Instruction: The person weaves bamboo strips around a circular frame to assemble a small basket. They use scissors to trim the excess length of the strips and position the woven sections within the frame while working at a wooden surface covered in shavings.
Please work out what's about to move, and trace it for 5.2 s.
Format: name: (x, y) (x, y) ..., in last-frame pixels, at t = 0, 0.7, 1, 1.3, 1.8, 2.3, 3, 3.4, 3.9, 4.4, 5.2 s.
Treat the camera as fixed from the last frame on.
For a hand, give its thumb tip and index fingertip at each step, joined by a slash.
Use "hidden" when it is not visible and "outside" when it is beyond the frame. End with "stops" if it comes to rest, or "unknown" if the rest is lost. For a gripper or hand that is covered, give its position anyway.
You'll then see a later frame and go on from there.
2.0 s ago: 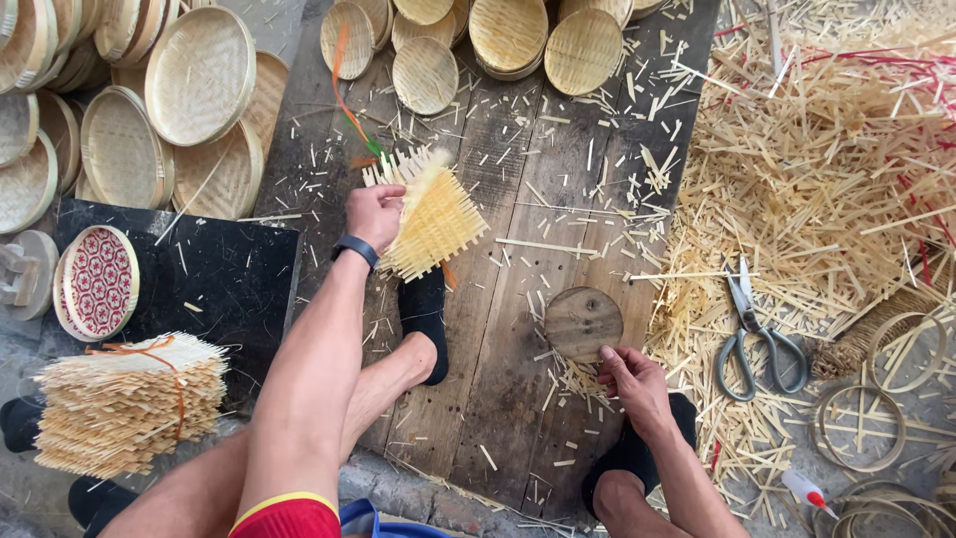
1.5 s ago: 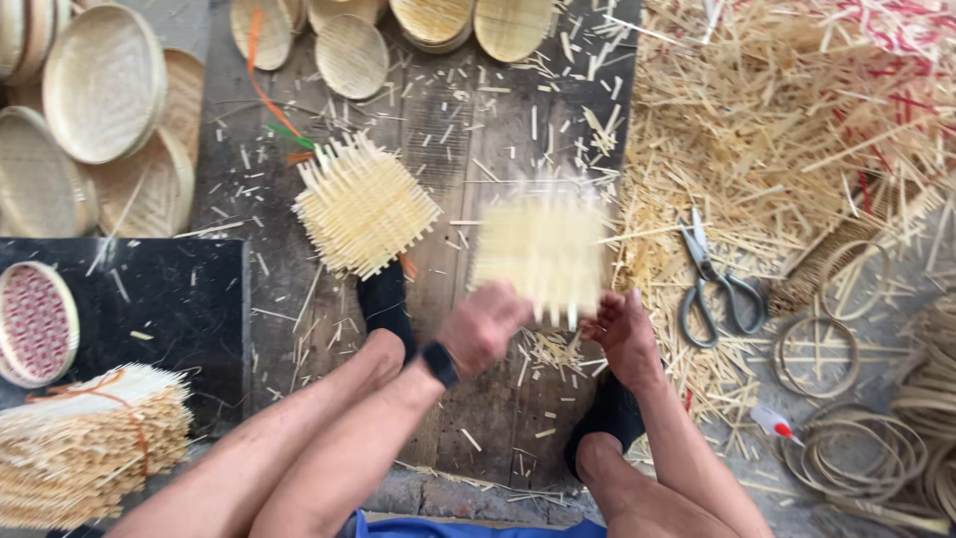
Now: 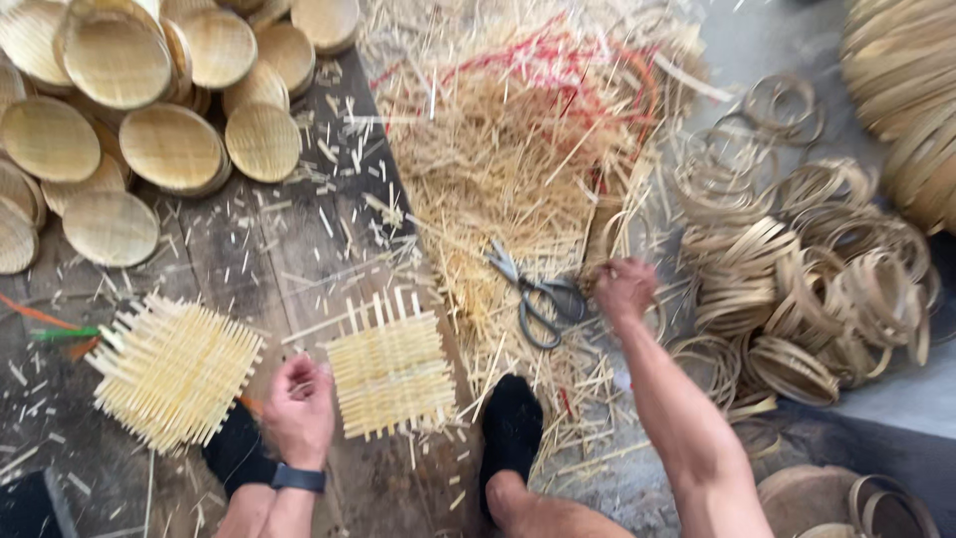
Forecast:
thin bamboo ring: (635, 314) (469, 480) (430, 521) (433, 493) (339, 381) (347, 390) (388, 356) (389, 358) (391, 356) (394, 359) (392, 369)
left hand: (328, 367)/(309, 357) (399, 350)/(429, 346) (327, 328)/(377, 392) (335, 332)/(387, 383) (298, 312)/(323, 321) (344, 313)/(339, 336) (369, 356)/(359, 342) (369, 359)/(359, 354) (368, 351)/(362, 345) (369, 341)/(363, 344) (380, 341)/(374, 334)
right hand: (600, 268)/(602, 262) (426, 386)/(421, 363) (382, 406)/(380, 385) (393, 391)/(395, 378) (417, 274)/(407, 303) (397, 299)/(435, 323) (437, 331)/(440, 327) (439, 336)/(444, 327) (436, 330)/(439, 326) (439, 329)/(441, 324) (437, 323)/(442, 342)

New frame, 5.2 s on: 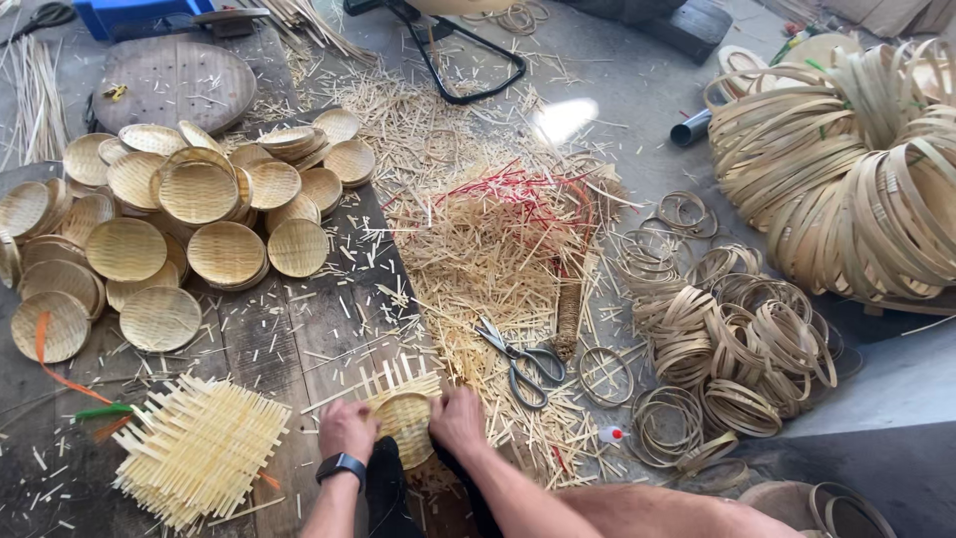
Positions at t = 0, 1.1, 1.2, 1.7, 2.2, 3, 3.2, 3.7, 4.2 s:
woven bamboo mat: (400, 424) (411, 431) (411, 433) (413, 401) (407, 418) (415, 400) (412, 401) (414, 406) (418, 415)
metal scissors: (512, 354) (512, 354) (512, 354) (512, 354) (507, 359) (485, 415) (481, 412) (486, 400) (482, 403)
thin bamboo ring: (400, 429) (412, 437) (411, 439) (408, 432) (405, 425) (416, 408) (413, 409) (415, 414) (417, 423)
left hand: (382, 418)/(376, 412) (408, 389)/(406, 401) (409, 391)/(406, 401) (408, 416)/(412, 400) (420, 458)/(412, 408) (437, 419)/(407, 397) (436, 419)/(407, 395) (422, 434)/(420, 397) (437, 441)/(415, 401)
right hand: (434, 396)/(439, 414) (421, 399)/(439, 411) (422, 401)/(437, 412) (523, 322)/(533, 317) (524, 397)/(536, 362) (482, 440)/(510, 415) (495, 429)/(513, 415) (509, 402)/(522, 397) (515, 407)/(521, 395)

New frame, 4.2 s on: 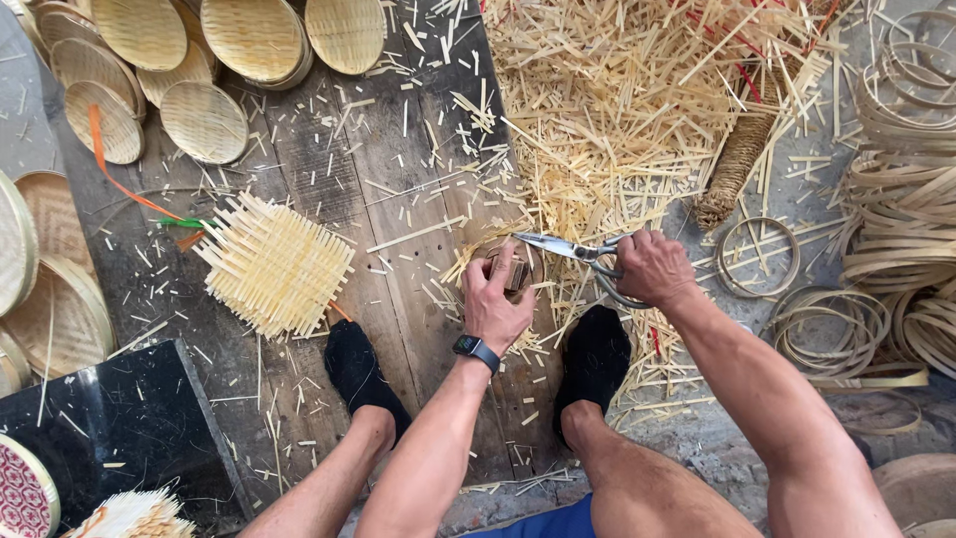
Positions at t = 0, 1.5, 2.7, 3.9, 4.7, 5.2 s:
woven bamboo mat: (502, 271) (505, 270) (499, 278) (500, 278) (519, 291) (519, 292)
round wooden mold with handle: (505, 273) (508, 274) (503, 282) (504, 282) (521, 293) (519, 289)
metal scissors: (584, 254) (583, 255) (562, 254) (565, 259) (628, 210) (628, 210)
thin bamboo ring: (502, 271) (505, 270) (499, 278) (500, 278) (519, 291) (519, 292)
left hand: (522, 293)/(502, 246) (511, 294)/(504, 257) (516, 296)/(502, 263) (508, 300)/(519, 271) (498, 282)/(490, 267) (495, 271)/(487, 263)
right hand: (624, 264)/(636, 251) (618, 264)/(633, 250) (585, 277)/(614, 247) (582, 280)/(613, 254) (542, 272)/(547, 269) (548, 273)/(554, 275)

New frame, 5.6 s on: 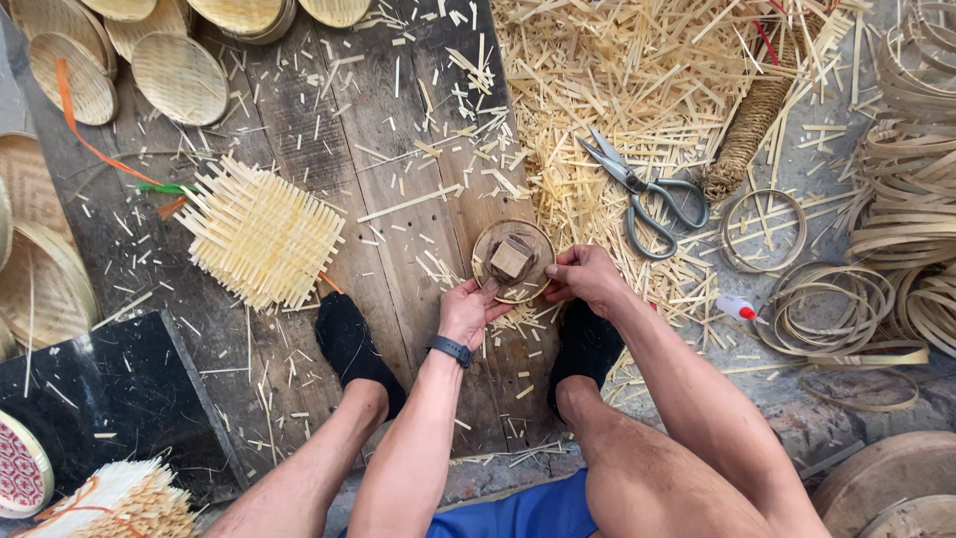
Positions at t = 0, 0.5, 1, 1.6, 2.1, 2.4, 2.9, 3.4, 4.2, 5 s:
woven bamboo mat: (512, 262) (507, 257) (487, 265) (470, 249) outside stops
round wooden mold with handle: (512, 260) (522, 262) (554, 258) (561, 257) (561, 251) (523, 257) (485, 239) (486, 244) hidden hidden
thin bamboo ring: (512, 262) (510, 257) (487, 265) (470, 249) outside stops
woven bamboo mat: (263, 233) (263, 233) (263, 233) (263, 233) (263, 233) (263, 233) (263, 233) (376, 187) (476, 253) (472, 260)
woven bamboo mat: hidden hidden hidden hidden hidden hidden hidden (276, 215) (323, 218) (323, 218)
left hand: (495, 280)/(499, 277) (488, 282)/(489, 266) (440, 243)/(467, 252) (445, 259)/(447, 252) (258, 57)/(291, 63) (495, 232)/(500, 234) (364, 226)/(327, 195) (402, 234)/(405, 217) (451, 266)/(439, 255) (409, 277)/(374, 266)
right hand: (548, 266)/(554, 268) (520, 271)/(550, 257) (571, 245)/(548, 256) (574, 255)/(567, 262) (573, 246)/(568, 251) (549, 257)/(535, 254) (515, 242)/(511, 248) (554, 217)/(536, 221) (522, 250)/(527, 228) (747, 267)/(749, 255)

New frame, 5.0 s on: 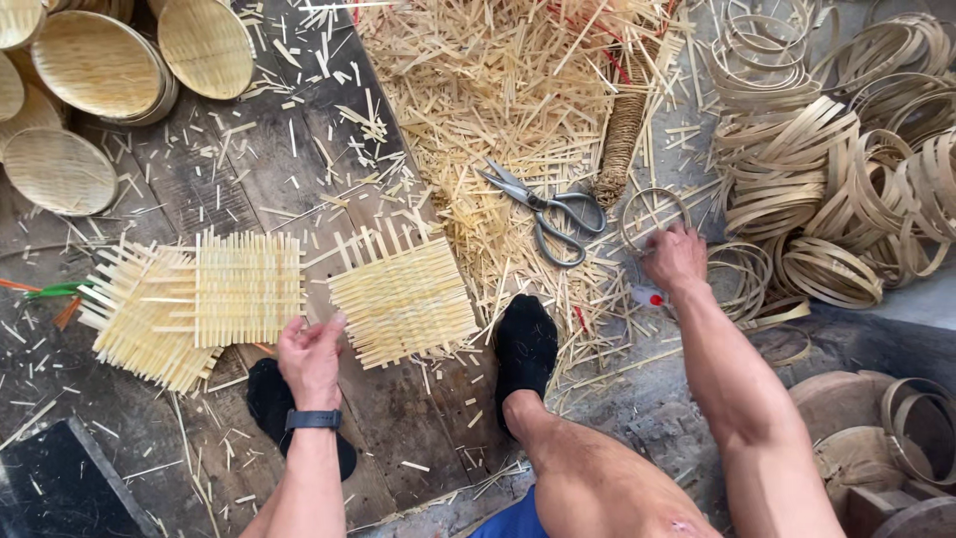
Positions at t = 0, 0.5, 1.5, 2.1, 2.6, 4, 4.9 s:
thin bamboo ring: hidden (532, 234) (449, 357) (368, 278) (372, 298) (411, 270) (413, 279)
left hand: (340, 322)/(303, 318) (457, 269)/(438, 237) (304, 250)/(357, 316) (281, 248)/(309, 264) (314, 243)/(317, 269) (374, 277)/(364, 272) (376, 279)/(372, 282)
right hand: (649, 254)/(648, 243) (562, 218)/(545, 203) (395, 325)/(372, 311) (402, 199)/(393, 235) (393, 226)/(426, 261) (446, 250)/(448, 242) (440, 250)/(451, 251)

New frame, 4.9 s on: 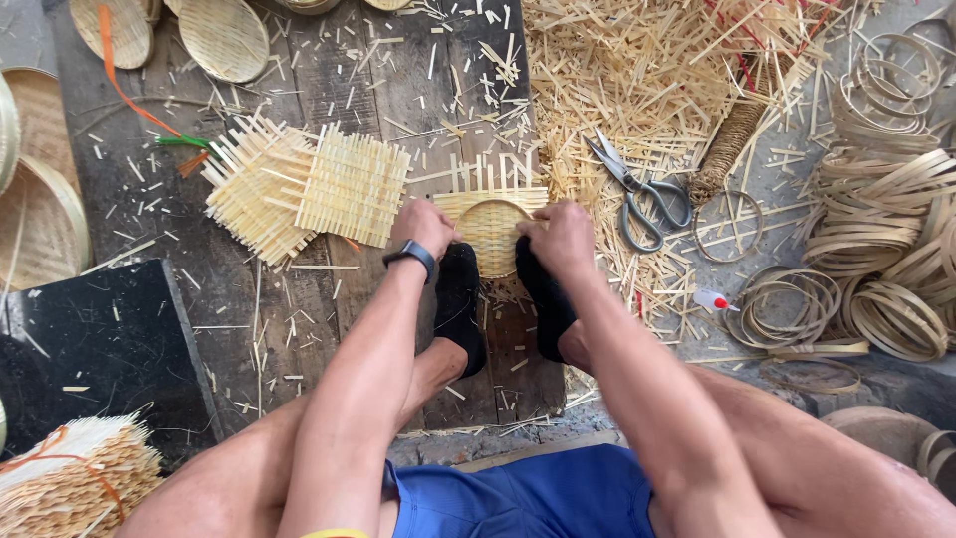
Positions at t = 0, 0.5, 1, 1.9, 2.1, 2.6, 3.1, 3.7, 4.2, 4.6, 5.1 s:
metal scissors: (632, 185) (632, 185) (632, 185) (626, 186) (622, 194) (600, 223) (588, 242) (582, 230) (577, 225) (576, 222) (561, 218)
woven bamboo mat: (490, 232) (504, 232) (498, 227) (514, 229) (509, 219) (505, 213) (506, 208) stops
left hand: (456, 229)/(451, 231) (499, 198)/(500, 201) (496, 199)/(498, 202) (478, 264)/(481, 255) (498, 246)/(491, 207) (485, 252)/(502, 208) (503, 253)/(491, 211) (499, 249)/(502, 215) (512, 241)/(518, 218) (499, 245)/(506, 214) (512, 245)/(518, 219)
right hand: (527, 217)/(536, 220) (493, 281)/(494, 301) (521, 212)/(531, 230) (637, 233)/(659, 201) (634, 244)/(651, 215) (574, 252)/(588, 257) (573, 267)/(603, 283) (591, 252)/(615, 233) (588, 246)/(617, 228) (587, 246)/(618, 227) (580, 240)/(607, 218)

